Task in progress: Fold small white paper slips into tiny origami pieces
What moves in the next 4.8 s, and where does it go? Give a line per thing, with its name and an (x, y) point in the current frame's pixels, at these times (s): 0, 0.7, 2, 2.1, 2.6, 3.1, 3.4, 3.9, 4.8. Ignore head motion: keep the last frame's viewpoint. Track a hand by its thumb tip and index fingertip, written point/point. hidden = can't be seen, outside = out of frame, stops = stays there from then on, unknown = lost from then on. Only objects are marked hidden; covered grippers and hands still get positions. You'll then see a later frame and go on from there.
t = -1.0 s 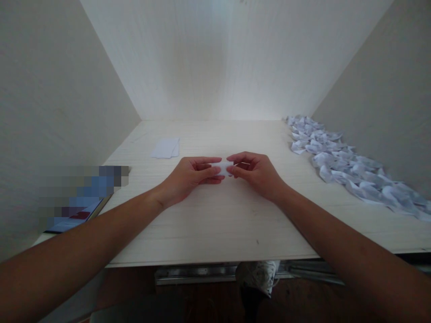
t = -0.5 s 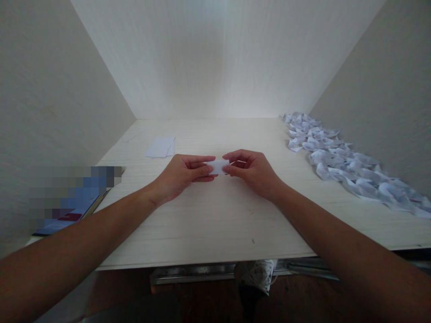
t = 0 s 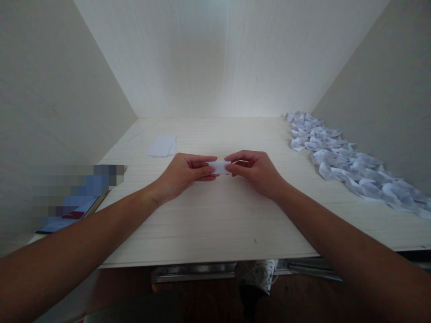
small folded white paper slip: (220, 167) (220, 168) (216, 174) (216, 175) (214, 178) (214, 181) (217, 179) (216, 179) (218, 175)
left hand: (217, 169)/(217, 158) (220, 172)/(218, 160) (223, 176)/(222, 173) (223, 175)/(223, 175) (225, 178)/(221, 181) (222, 179)/(222, 185) (218, 175)/(215, 177) (214, 174)/(212, 177) (212, 174)/(208, 174)
right hand: (224, 167)/(225, 161) (222, 174)/(223, 163) (216, 178)/(216, 165) (216, 178)/(215, 165) (217, 181)/(213, 166) (216, 184)/(210, 165) (217, 182)/(213, 161) (218, 182)/(214, 160) (219, 180)/(217, 157)

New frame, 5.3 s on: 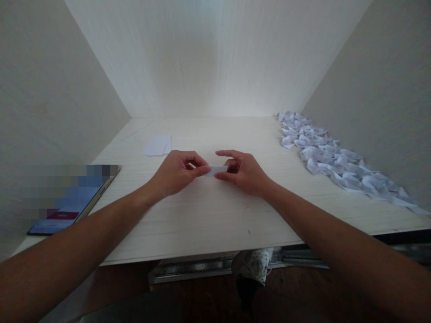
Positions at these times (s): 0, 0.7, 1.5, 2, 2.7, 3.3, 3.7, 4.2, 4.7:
small folded white paper slip: (215, 170) (216, 170) (217, 164) (218, 169) (220, 173) (219, 170) (220, 174) (217, 169) (210, 181)
left hand: (211, 169)/(206, 170) (212, 165)/(210, 169) (215, 168)/(210, 173) (218, 171)/(216, 170) (218, 178)/(223, 168) (213, 169)/(224, 163) (212, 170)/(223, 164) (214, 167)/(215, 167) (208, 171)/(211, 162)
right hand: (215, 176)/(213, 154) (214, 176)/(212, 157) (216, 172)/(215, 157) (216, 171)/(219, 167) (222, 171)/(224, 169) (214, 178)/(215, 175) (214, 183)/(208, 173) (217, 162)/(223, 176) (216, 174)/(214, 171)

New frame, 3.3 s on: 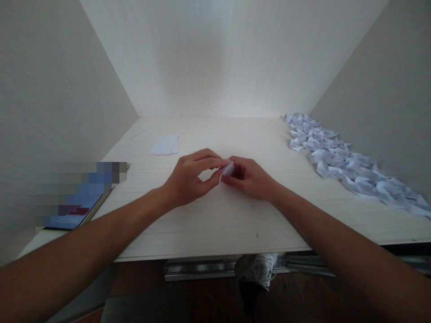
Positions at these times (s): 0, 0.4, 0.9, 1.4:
small folded white paper slip: (227, 170) (227, 175) (225, 170) (216, 182)
left hand: (221, 170)/(232, 164) (220, 171)/(231, 165) (222, 168)/(222, 168) (215, 171)/(218, 162)
right hand: (221, 179)/(222, 176) (221, 183)/(215, 174) (225, 163)/(230, 177) (223, 175)/(221, 172)

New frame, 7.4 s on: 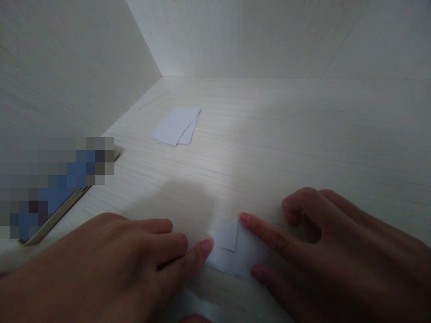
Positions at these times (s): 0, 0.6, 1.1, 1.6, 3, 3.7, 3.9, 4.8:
small folded white paper slip: (237, 249) (241, 253) (255, 264) (269, 253) (270, 276) (262, 287) (263, 282) (260, 265)
right hand: (266, 253)/(252, 229) (274, 250)/(249, 206) (265, 255)/(253, 212) (263, 232)/(264, 215) (286, 254)/(269, 273) unknown

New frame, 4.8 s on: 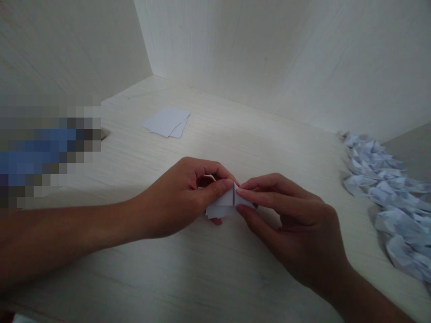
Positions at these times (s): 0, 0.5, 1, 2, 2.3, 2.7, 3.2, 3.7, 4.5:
small folded white paper slip: (230, 202) (231, 204) (233, 207) (233, 207) (235, 205) (236, 209) (241, 211) stops
left hand: (244, 187)/(242, 198) (245, 191)/(243, 197) (244, 192)/(244, 197) (244, 190)/(245, 195) (244, 194)/(245, 194) (244, 201)/(243, 194) (248, 201)/(247, 197) (248, 196)/(243, 193) (244, 194)/(241, 186)
right hand: (242, 205)/(229, 197) (240, 207)/(231, 201) (233, 204)/(244, 203) (236, 211)/(246, 203) (235, 203)/(245, 200) (239, 199)/(244, 201) (242, 199)/(245, 201) (240, 198)/(243, 191) (240, 195)/(241, 195)

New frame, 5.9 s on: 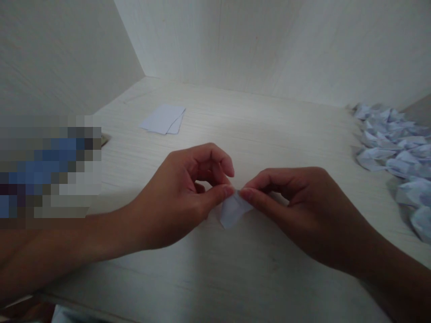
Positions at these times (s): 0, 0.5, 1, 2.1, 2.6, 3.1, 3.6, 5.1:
small folded white paper slip: (234, 207) (235, 209) (238, 195) (249, 167) (247, 168) (248, 169) (248, 171) (244, 180)
left hand: (241, 192)/(232, 180) (238, 195)/(229, 176) (241, 188)/(229, 177) (239, 185)/(248, 157) (243, 183)/(246, 165) (244, 183)/(248, 173) (239, 188)/(252, 185) (245, 185)/(229, 171)
right hand: (239, 190)/(242, 208) (245, 190)/(244, 185) (243, 190)/(253, 191) (252, 187)/(256, 160) (248, 187)/(255, 165) (252, 184)/(251, 178) (256, 181)/(243, 187) (239, 184)/(261, 178)

